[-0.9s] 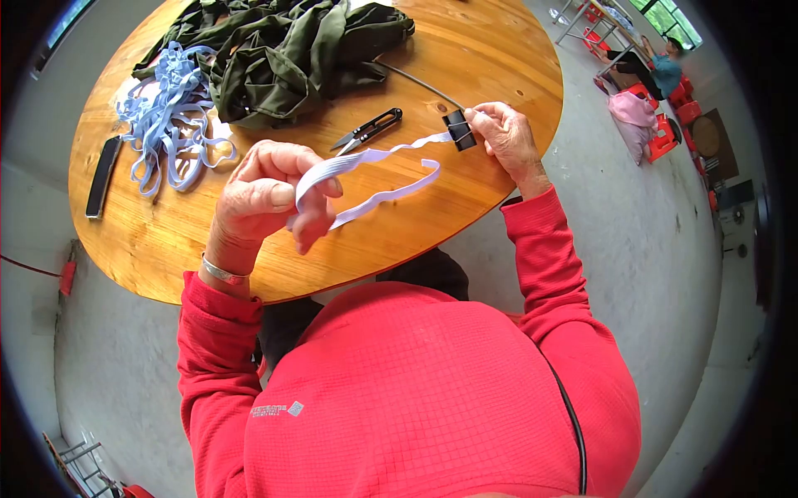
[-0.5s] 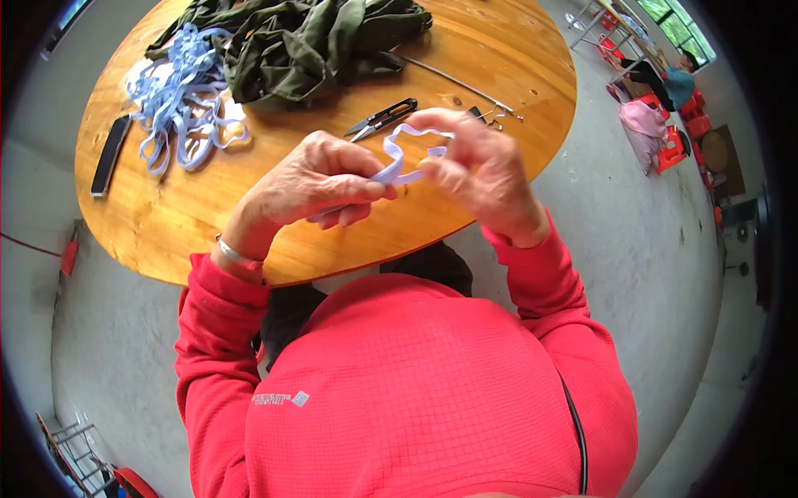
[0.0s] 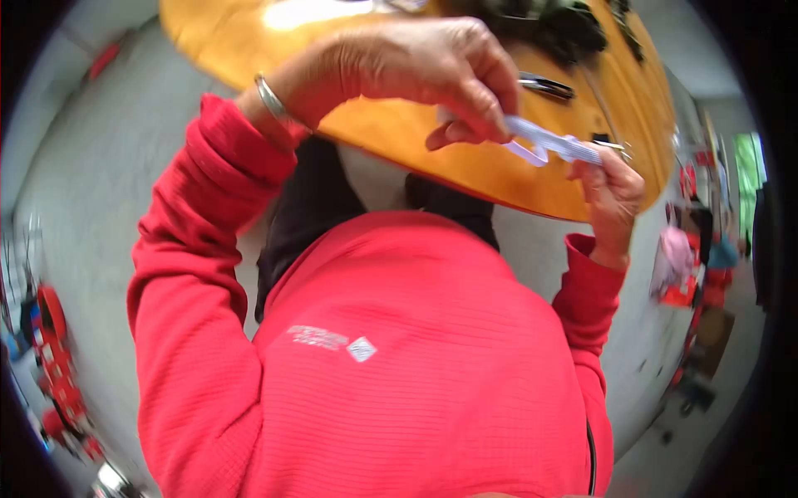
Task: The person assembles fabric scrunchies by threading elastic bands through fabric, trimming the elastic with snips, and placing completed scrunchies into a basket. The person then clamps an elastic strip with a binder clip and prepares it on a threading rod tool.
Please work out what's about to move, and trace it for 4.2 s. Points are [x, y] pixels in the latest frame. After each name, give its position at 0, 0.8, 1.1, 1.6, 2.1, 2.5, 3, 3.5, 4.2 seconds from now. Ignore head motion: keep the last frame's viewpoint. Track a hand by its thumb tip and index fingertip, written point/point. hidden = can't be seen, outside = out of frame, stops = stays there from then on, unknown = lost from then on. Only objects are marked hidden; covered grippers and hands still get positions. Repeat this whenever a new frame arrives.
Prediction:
lavender elastic strip: [544, 139] [466, 175] [488, 172] [483, 189] [441, 186] [518, 175] [554, 196] [599, 206] [620, 196]
left hand: [504, 140]/[501, 140] [329, 232]/[340, 231] [358, 244]/[369, 244] [350, 250]/[360, 247] [353, 225]/[361, 222] [444, 198]/[443, 201] [519, 178]/[513, 176] [626, 107]/[628, 110] [617, 129]/[615, 128]
right hand: [567, 154]/[556, 153] [561, 133]/[552, 122] [564, 133]/[559, 120] [566, 134]/[563, 122] [545, 175]/[527, 126] [575, 154]/[564, 126] [557, 196]/[551, 190] [603, 210]/[594, 209] [624, 215]/[619, 211]

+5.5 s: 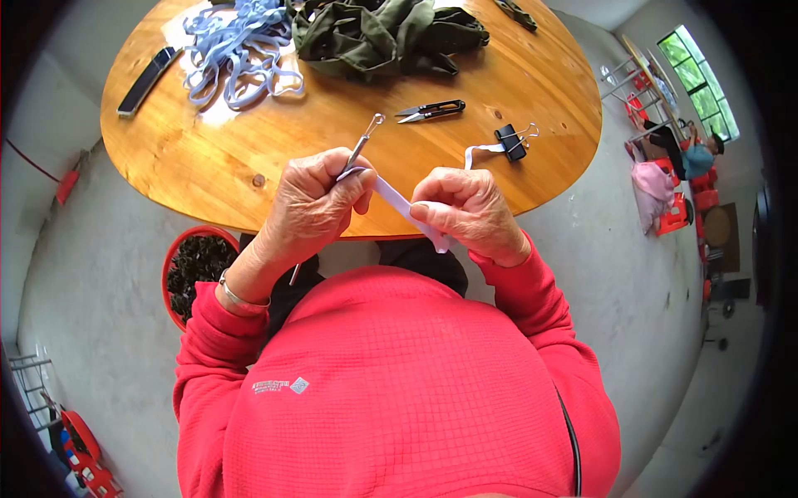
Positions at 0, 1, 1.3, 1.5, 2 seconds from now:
lavender elastic strip: [409, 212] [419, 248] [459, 196] [461, 190] [469, 199]
metal threading rod: [342, 177] [337, 197] [339, 200] [347, 200] [349, 204]
left hand: [370, 172]/[376, 181] [338, 201]/[359, 198] [336, 204]/[358, 195] [341, 209]/[360, 205] [344, 212]/[365, 201]
right hand: [414, 207]/[415, 200] [375, 211]/[376, 229] [370, 215]/[364, 224] [375, 212]/[375, 227] [382, 208]/[396, 226]

